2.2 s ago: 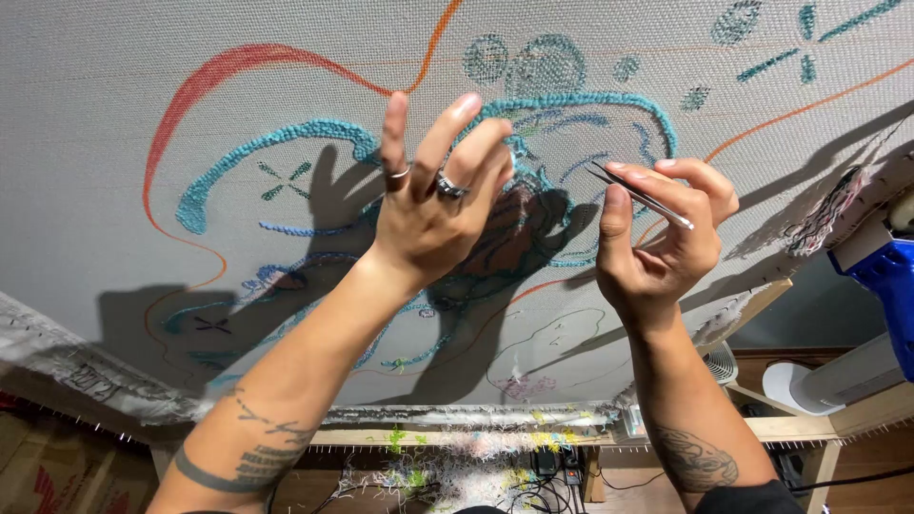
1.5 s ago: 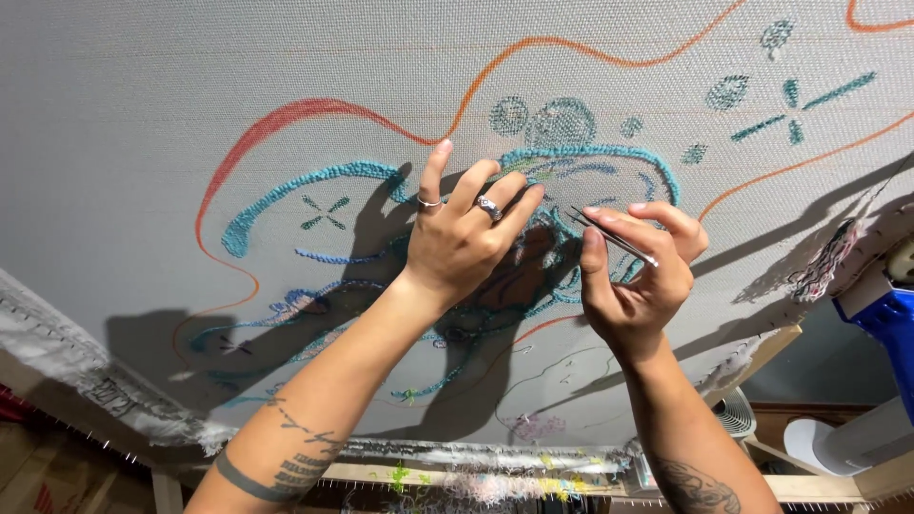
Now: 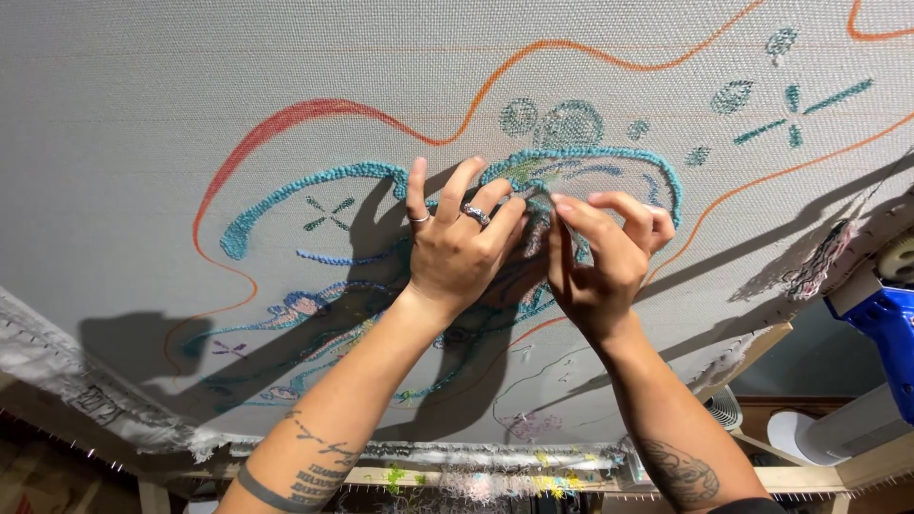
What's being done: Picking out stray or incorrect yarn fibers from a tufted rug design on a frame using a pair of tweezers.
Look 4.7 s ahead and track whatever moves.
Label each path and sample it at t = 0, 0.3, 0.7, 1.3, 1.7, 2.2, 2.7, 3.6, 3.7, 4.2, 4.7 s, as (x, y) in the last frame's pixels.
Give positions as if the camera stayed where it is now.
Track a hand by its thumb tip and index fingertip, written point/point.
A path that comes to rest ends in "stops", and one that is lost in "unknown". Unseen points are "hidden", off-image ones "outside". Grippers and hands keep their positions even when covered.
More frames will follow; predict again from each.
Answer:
metal tweezers: (567, 227) (577, 240) (590, 237) (563, 245) (557, 225) (584, 235) (558, 220) (558, 242) (568, 250) (584, 228) (549, 224)
left hand: (523, 205)/(514, 201) (531, 200)/(522, 197) (539, 170)/(532, 175) (516, 204)/(508, 191) (518, 202)/(509, 193) (536, 177)/(531, 176) (516, 208)/(504, 187) (509, 200)/(497, 176) (512, 198)/(505, 177) (530, 182)/(523, 173) (507, 216)/(493, 214)
right hand: (552, 208)/(552, 205) (561, 232)/(572, 227) (574, 222)/(584, 218) (543, 229)/(549, 226) (539, 208)/(545, 204) (567, 223)/(575, 217) (535, 204)/(545, 195) (536, 224)/(538, 224) (541, 238)/(549, 233) (562, 218)/(575, 207) (532, 207)/(529, 200)

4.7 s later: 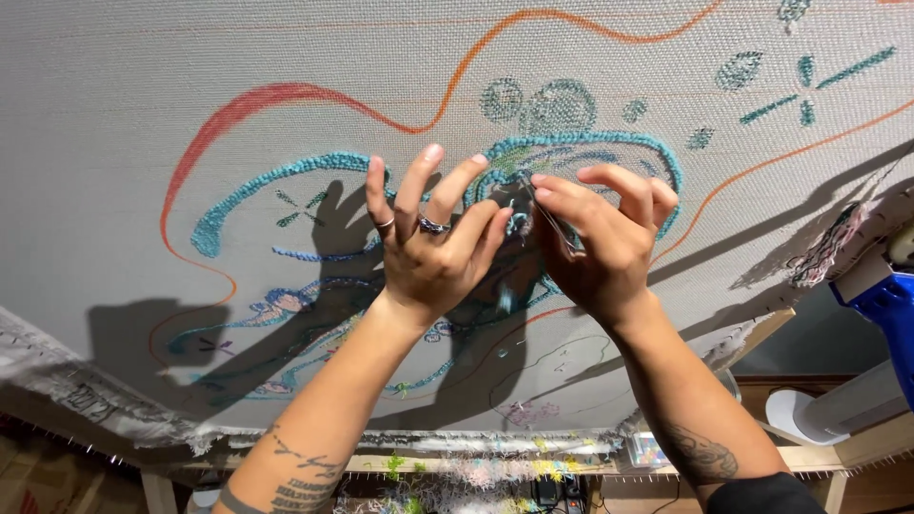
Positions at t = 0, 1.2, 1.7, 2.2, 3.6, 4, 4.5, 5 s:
metal tweezers: (553, 216) (546, 211) (550, 211) (551, 220) (531, 222) (530, 212) (527, 213) (531, 221)
left hand: (507, 206)/(492, 203) (494, 203)/(482, 192) (496, 194)/(484, 181) stops
right hand: (535, 197)/(532, 189) (528, 188)/(524, 182) (530, 191)/(526, 186) (524, 199)/(523, 195) (508, 205)/(507, 200) (506, 196)/(506, 187) (504, 194)/(502, 192) (510, 200)/(504, 196)

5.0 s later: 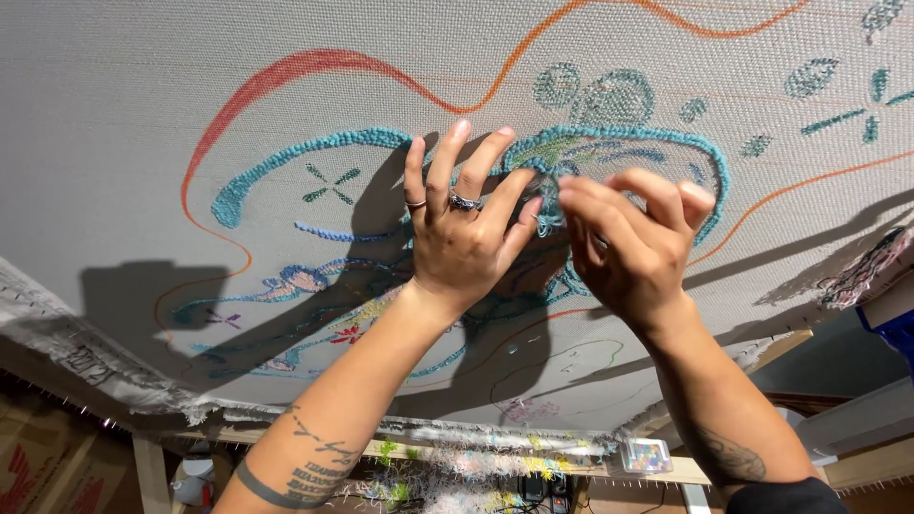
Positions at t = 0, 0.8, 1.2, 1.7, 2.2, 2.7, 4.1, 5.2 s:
metal tweezers: (583, 221) (581, 225) (588, 242) (591, 248) (673, 222) (621, 219) (626, 252) (594, 211)
left hand: (539, 193)/(527, 172) (537, 196)/(526, 173) (534, 196)/(525, 171) (537, 196)/(527, 171) (564, 157)/(559, 146) (544, 222)/(537, 217) (539, 202)/(525, 189) (540, 205)/(525, 181)
right hand: (563, 197)/(556, 192) (560, 199)/(553, 196) (565, 215)/(555, 211) (571, 225)/(559, 228) (632, 217)/(667, 204) (596, 208)/(598, 189) (604, 208)/(594, 224) (581, 186)/(578, 183)

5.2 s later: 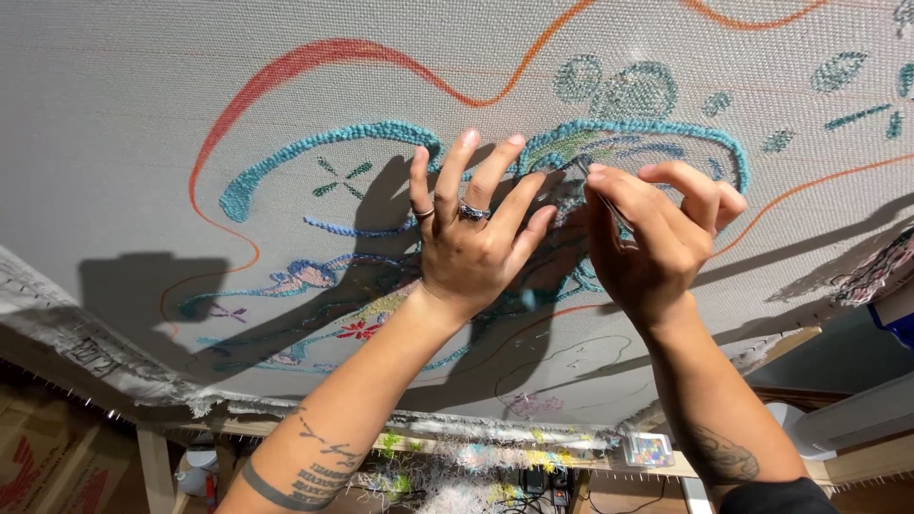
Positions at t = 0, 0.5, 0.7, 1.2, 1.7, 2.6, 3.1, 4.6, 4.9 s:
metal tweezers: (608, 206) (631, 221) (611, 206) (611, 200) (609, 200) (597, 206) (603, 223) (588, 213) (603, 239)
right hand: (595, 180)/(592, 177) (622, 179)/(611, 188) (595, 187)/(594, 181) (599, 177)/(594, 173) (595, 184)/(595, 175) (583, 182)/(581, 179) (586, 191)/(580, 188) (571, 189)/(570, 182) (585, 204)/(578, 212)

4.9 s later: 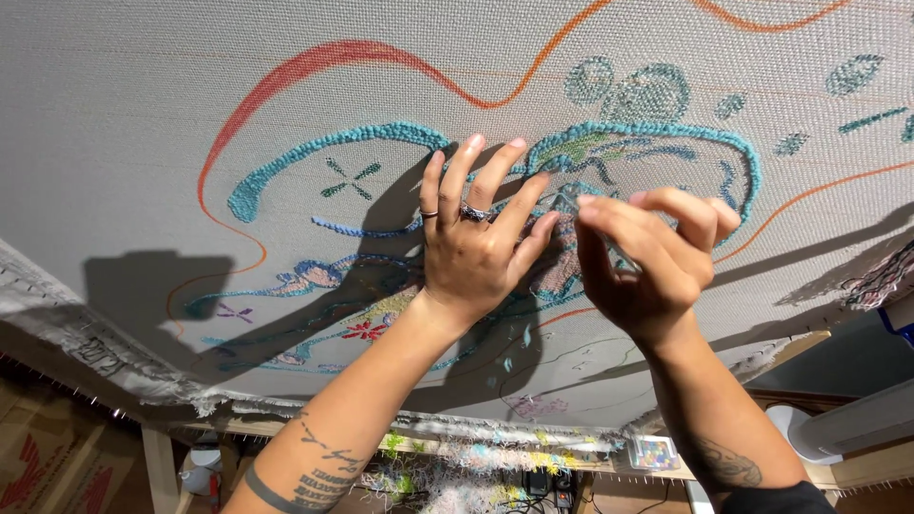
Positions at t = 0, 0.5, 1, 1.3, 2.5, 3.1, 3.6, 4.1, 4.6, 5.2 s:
metal tweezers: (607, 240) (618, 239) (654, 241) (639, 228) (648, 218) (706, 217) (696, 219) (633, 220) (605, 213) (606, 228)
left hand: (555, 210)/(543, 174) (557, 195)/(549, 171) (567, 156)/(561, 155) (555, 176)/(543, 172) (568, 196)/(559, 194) (601, 218)/(593, 190) (594, 219)/(574, 194) (576, 205)/(560, 183) (559, 183)/(549, 143) (556, 187)/(550, 145)
right hand: (589, 205)/(582, 213) (593, 212)/(588, 216) (622, 219)/(629, 210) (609, 215)/(618, 201) (614, 220)/(627, 202) (675, 217)/(690, 202) (665, 220)/(678, 203) (602, 193)/(611, 191) (590, 189)/(585, 183) (588, 189)/(578, 193)

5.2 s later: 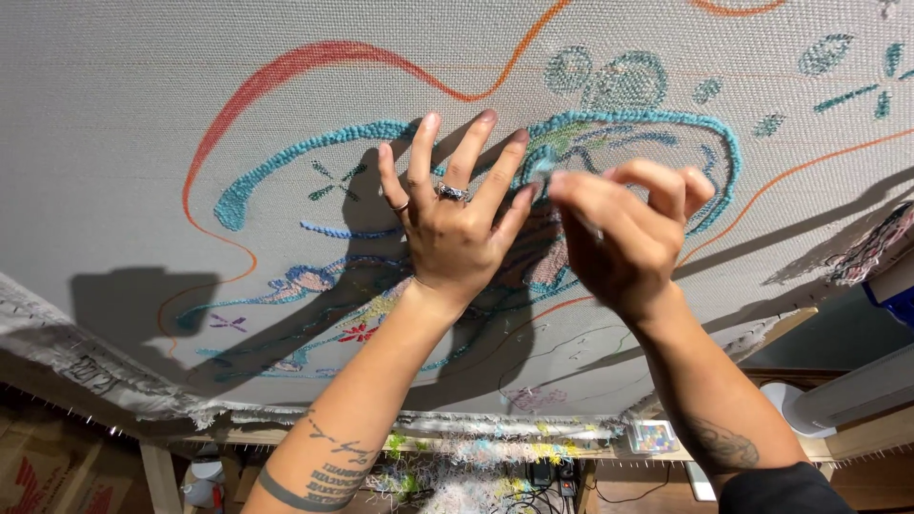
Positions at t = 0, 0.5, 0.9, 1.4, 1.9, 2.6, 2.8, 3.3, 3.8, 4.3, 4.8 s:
metal tweezers: (581, 217) (573, 190) (577, 196) (586, 235) (572, 206) (586, 233) (605, 239) (641, 240) (581, 209) (565, 214) (561, 194)
left hand: (532, 179)/(522, 138) (527, 178)/(520, 135) (527, 178)/(518, 134) (533, 180)/(519, 134) (526, 181)/(520, 136) (533, 186)/(522, 141) (539, 173)/(521, 140) (528, 134)/(523, 130) (525, 199)/(510, 197) (516, 187)/(500, 175) (512, 185)/(496, 168)
right hand: (561, 179)/(552, 184) (557, 167)/(550, 158) (558, 176)/(557, 171) (565, 200)/(555, 206) (554, 183)/(546, 177) (564, 198)/(554, 205) (583, 202)/(573, 211) (611, 208)/(610, 208) (561, 189)/(559, 182) (543, 184)/(539, 184) (541, 175)/(541, 162)

